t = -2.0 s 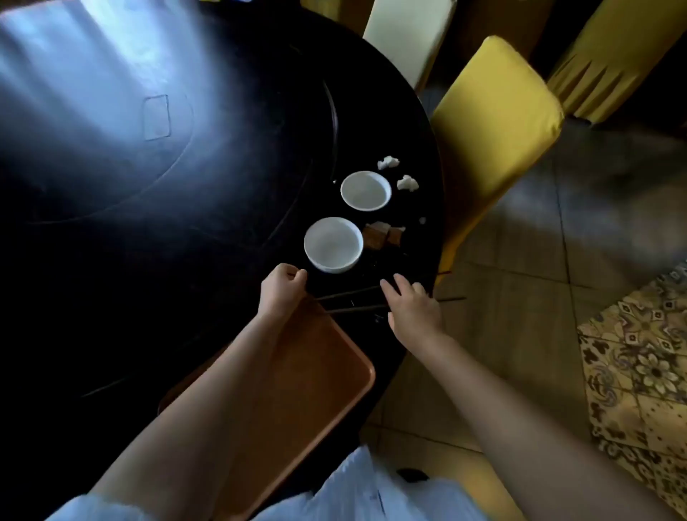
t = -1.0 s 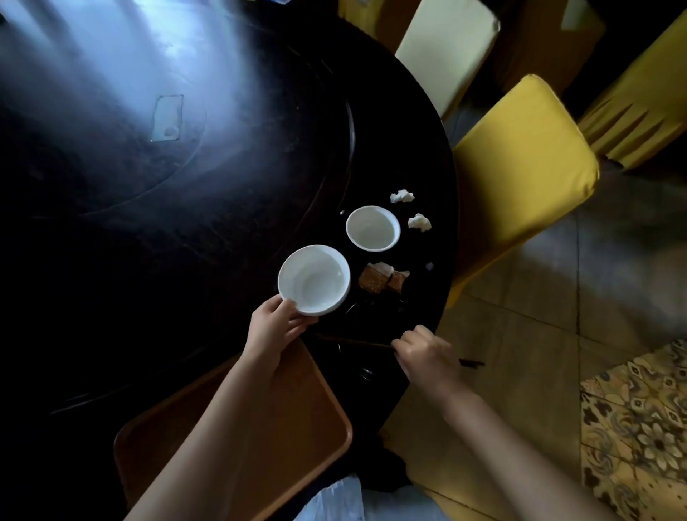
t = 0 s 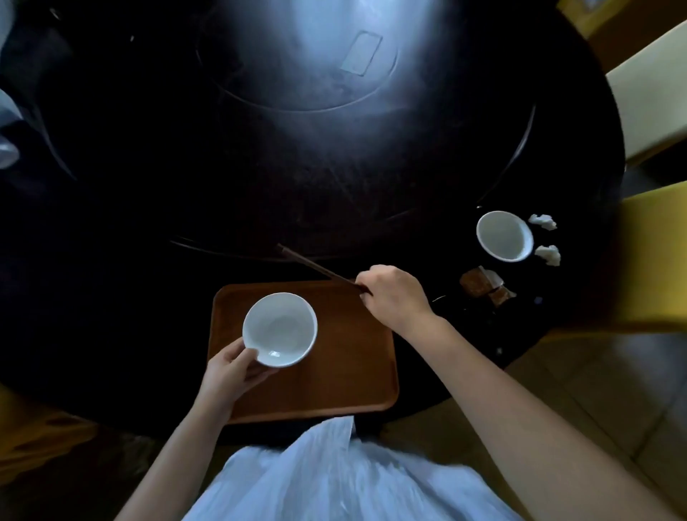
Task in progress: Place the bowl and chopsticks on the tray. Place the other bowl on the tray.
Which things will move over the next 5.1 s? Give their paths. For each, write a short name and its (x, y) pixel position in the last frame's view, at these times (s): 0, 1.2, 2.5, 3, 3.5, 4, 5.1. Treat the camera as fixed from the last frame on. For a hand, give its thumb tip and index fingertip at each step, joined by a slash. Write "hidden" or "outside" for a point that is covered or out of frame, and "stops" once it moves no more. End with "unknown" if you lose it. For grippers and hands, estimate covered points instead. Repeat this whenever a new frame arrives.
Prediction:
white bowl: (280, 330) (245, 326) (243, 317) stops
small off-white bowl: (505, 236) (505, 236) (505, 236) (506, 234) (514, 233) (441, 255) (340, 313)
pair of dark chopsticks: (360, 286) (309, 296) (324, 285) hidden hidden hidden hidden
black saucer: (472, 329) (472, 329) (472, 329) (472, 329) (464, 338) (352, 331) (333, 338)
left hand: (257, 352)/(265, 334) (220, 345)/(223, 326) (388, 337)/(390, 331) (426, 339)/(417, 313) (419, 346)/(426, 337) (325, 362)/(324, 354) (314, 366)/(320, 359)
right hand: (366, 285)/(357, 283) (333, 313)/(329, 311) (452, 293)/(454, 275) (515, 268)/(511, 263) (514, 263)/(515, 259) (450, 292)/(448, 286) (361, 332)/(357, 335)

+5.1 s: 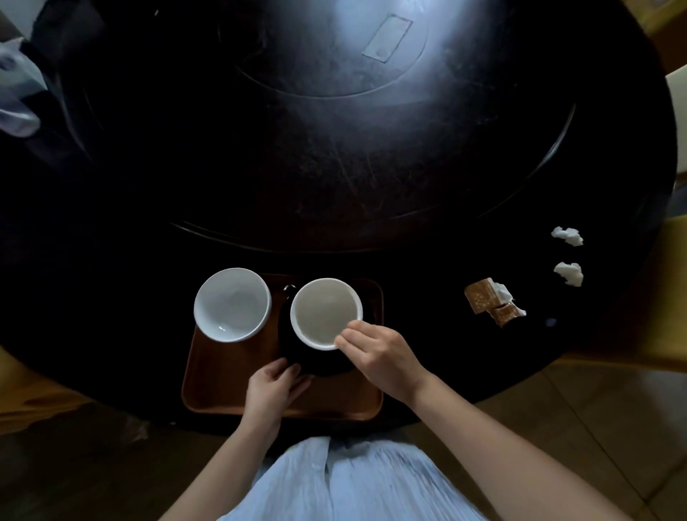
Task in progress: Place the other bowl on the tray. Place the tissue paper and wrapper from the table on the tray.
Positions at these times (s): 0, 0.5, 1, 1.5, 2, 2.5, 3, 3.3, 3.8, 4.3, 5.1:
torn brown wrapper: (492, 300) (492, 300) (492, 300) (492, 300) (501, 313) (508, 295) (493, 295) (485, 294) (481, 299) (410, 368) (258, 380)
crumpled white tissue: (567, 235) (567, 235) (567, 235) (567, 235) (567, 235) (567, 235) (567, 235) (560, 232) (534, 267) (426, 358) (329, 385)
crumpled white tissue: (569, 273) (569, 273) (569, 273) (569, 273) (569, 273) (569, 273) (564, 270) (560, 240) (537, 275) (432, 374) (322, 399)
left hand: (297, 365)/(304, 358) (296, 359)/(293, 347) (315, 380)/(324, 377) (474, 323)/(475, 294) (498, 309)/(498, 295) (504, 293)/(508, 289) (488, 293)/(488, 288) (481, 293)/(480, 289) (473, 298)/(476, 293) (394, 366)/(407, 358) (244, 372)/(249, 365)
right hand: (344, 336)/(341, 338) (351, 345)/(345, 342) (359, 360)/(349, 342) (509, 330)/(522, 305) (519, 311)/(516, 305) (562, 290)/(563, 278) (578, 271)/(569, 266) (571, 239)/(567, 237) (544, 274)/(542, 273) (432, 380)/(432, 371) (324, 416)/(327, 397)

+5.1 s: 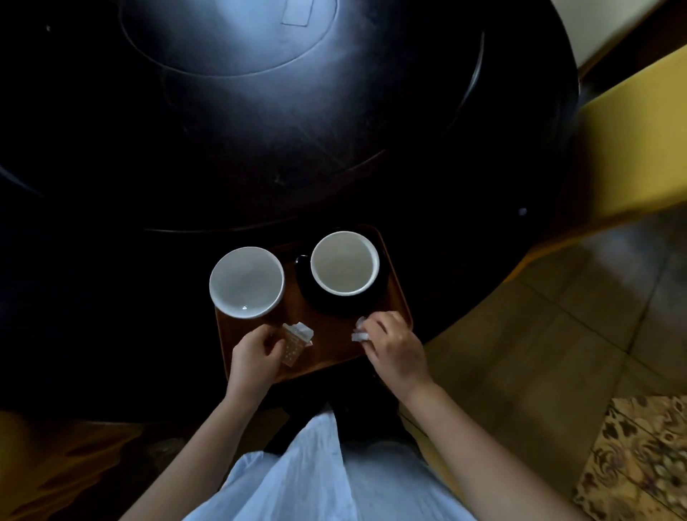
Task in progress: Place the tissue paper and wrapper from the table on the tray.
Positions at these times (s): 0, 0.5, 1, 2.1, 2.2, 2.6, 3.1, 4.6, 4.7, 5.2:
crumpled white tissue: (360, 336) (374, 331) (370, 334) (412, 316) (430, 306) (524, 255) (523, 181) (500, 280) (496, 280) (486, 271)
left hand: (280, 340)/(282, 333) (326, 370)/(316, 333) (338, 373)/(332, 341) (355, 368)/(361, 339) (382, 352)/(385, 324) (457, 275)/(445, 244) (451, 271)/(434, 245) (454, 264)/(439, 238) (487, 261)/(478, 234) (517, 267)/(511, 254)
right hand: (367, 350)/(364, 332) (398, 349)/(397, 331) (375, 327)/(370, 319) (418, 320)/(413, 301) (436, 312)/(431, 291) (532, 253)/(526, 239) (540, 179)/(533, 171) (527, 276)/(520, 267) (526, 279)/(518, 268) (517, 268)/(513, 258)

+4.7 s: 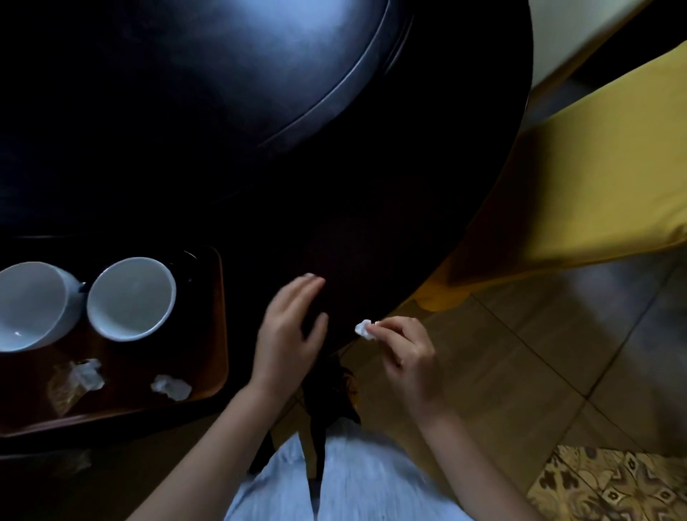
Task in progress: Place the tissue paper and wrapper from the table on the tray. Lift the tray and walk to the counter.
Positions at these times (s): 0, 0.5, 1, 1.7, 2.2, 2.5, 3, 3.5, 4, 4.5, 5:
crumpled white tissue: (172, 387) (172, 387) (172, 387) (172, 387) (172, 387) (172, 387) (172, 387) (172, 387) (170, 367) stops
crumpled white tissue: (365, 329) (343, 319) (254, 360) (155, 354) (239, 360) stops
left hand: (324, 313)/(320, 277) (347, 330)/(344, 311) (242, 367)/(238, 350) (126, 363)/(119, 350) (207, 379)/(210, 368) (169, 409)/(168, 370) (13, 387)/outside outside/(3, 347) (2, 359)/(16, 343) (4, 361)/(17, 342) (2, 355)/(16, 328)
right hand: (379, 338)/(369, 325) (352, 329)/(347, 316) (291, 353)/(298, 308) (291, 355)/(296, 310) (291, 354)/(295, 309) (288, 354)/(293, 310) (222, 344)/(240, 316) (207, 352)/(226, 338) (222, 338)/(226, 326) (227, 326)/(225, 310) (233, 330)/(231, 319)

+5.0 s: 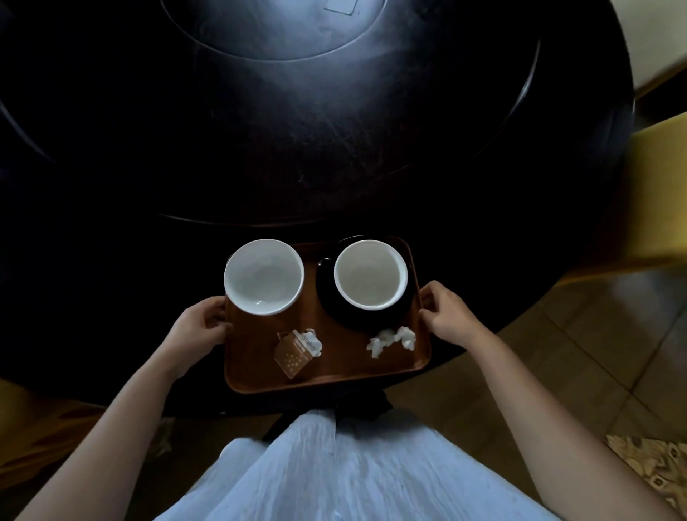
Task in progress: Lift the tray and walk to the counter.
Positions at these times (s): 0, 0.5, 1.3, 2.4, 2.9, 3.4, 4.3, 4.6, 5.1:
white bowl: (264, 277) (290, 257) (571, 403) outside outside hidden hidden hidden hidden
small off-white bowl: (370, 274) (415, 282) outside outside outside hidden hidden hidden hidden
pair of dark chopsticks: hidden (352, 245) (638, 425) outside outside hidden hidden hidden hidden
black saucer: (365, 290) (403, 301) outside outside outside outside hidden hidden hidden
brown tray: (324, 317) (348, 318) (567, 501) outside outside outside hidden hidden hidden
torn brown wrapper: (296, 351) (309, 350) (507, 502) outside outside outside hidden hidden hidden
crumpled white tissue: (381, 343) (407, 364) outside outside outside outside hidden hidden hidden
crumpled white tissue: (406, 337) (434, 360) outside outside outside outside outside hidden hidden
left hand: (230, 327)/(242, 304) (246, 304)/(260, 278) (459, 393)/(489, 377) outside outside outside unknown
right hand: (419, 309)/(418, 300) (456, 334)/(458, 323) outside outside outside outside unknown

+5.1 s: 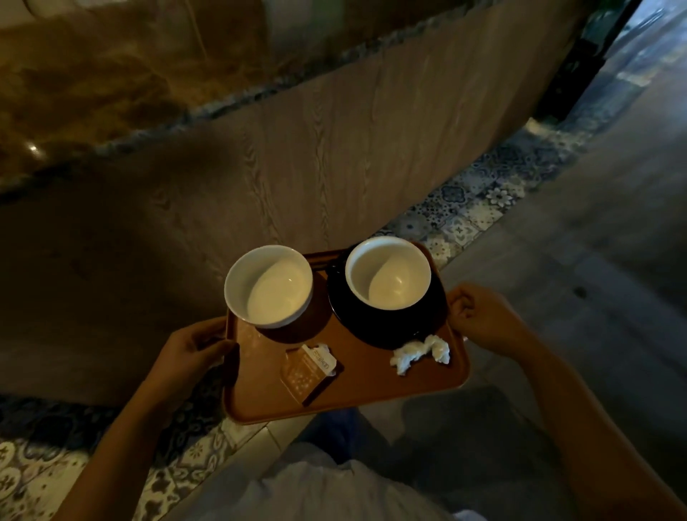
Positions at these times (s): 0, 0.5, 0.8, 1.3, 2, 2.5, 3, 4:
white bowl: (268, 286) (316, 186) (340, 158) (368, 113) (310, 12) outside outside outside
small off-white bowl: (388, 273) (412, 185) (425, 149) (439, 90) outside outside outside outside
pair of dark chopsticks: (326, 261) (361, 171) (378, 143) (395, 93) (340, 1) outside outside outside
black saucer: (386, 299) (409, 208) (424, 170) (443, 112) (387, 24) outside outside outside
brown tray: (341, 334) (371, 231) (394, 193) (426, 136) (370, 43) (334, 12) outside (283, 7)
torn brown wrapper: (308, 372) (341, 263) (371, 227) (408, 172) (352, 74) (322, 41) (293, 28) (273, 32)
crumpled white tissue: (407, 356) (424, 262) (441, 217) (463, 153) (409, 61) (367, 27) (332, 15) (312, 12)
crumpled white tissue: (437, 348) (450, 256) (463, 209) (481, 140) (426, 50) (381, 16) (343, 5) (322, 3)
left hand: (234, 340)/(244, 317) (282, 232)/(293, 214) (313, 205)/(322, 185) (355, 157)/(355, 136) (294, 52)/(303, 31) (274, 22)/(279, 5) (252, 12)/outside (234, 18)/(229, 18)
right hand: (446, 315)/(445, 310) (459, 222)/(460, 214) (472, 178)/(473, 175) (485, 110)/(484, 104) (424, 26)/(425, 18) outside outside outside

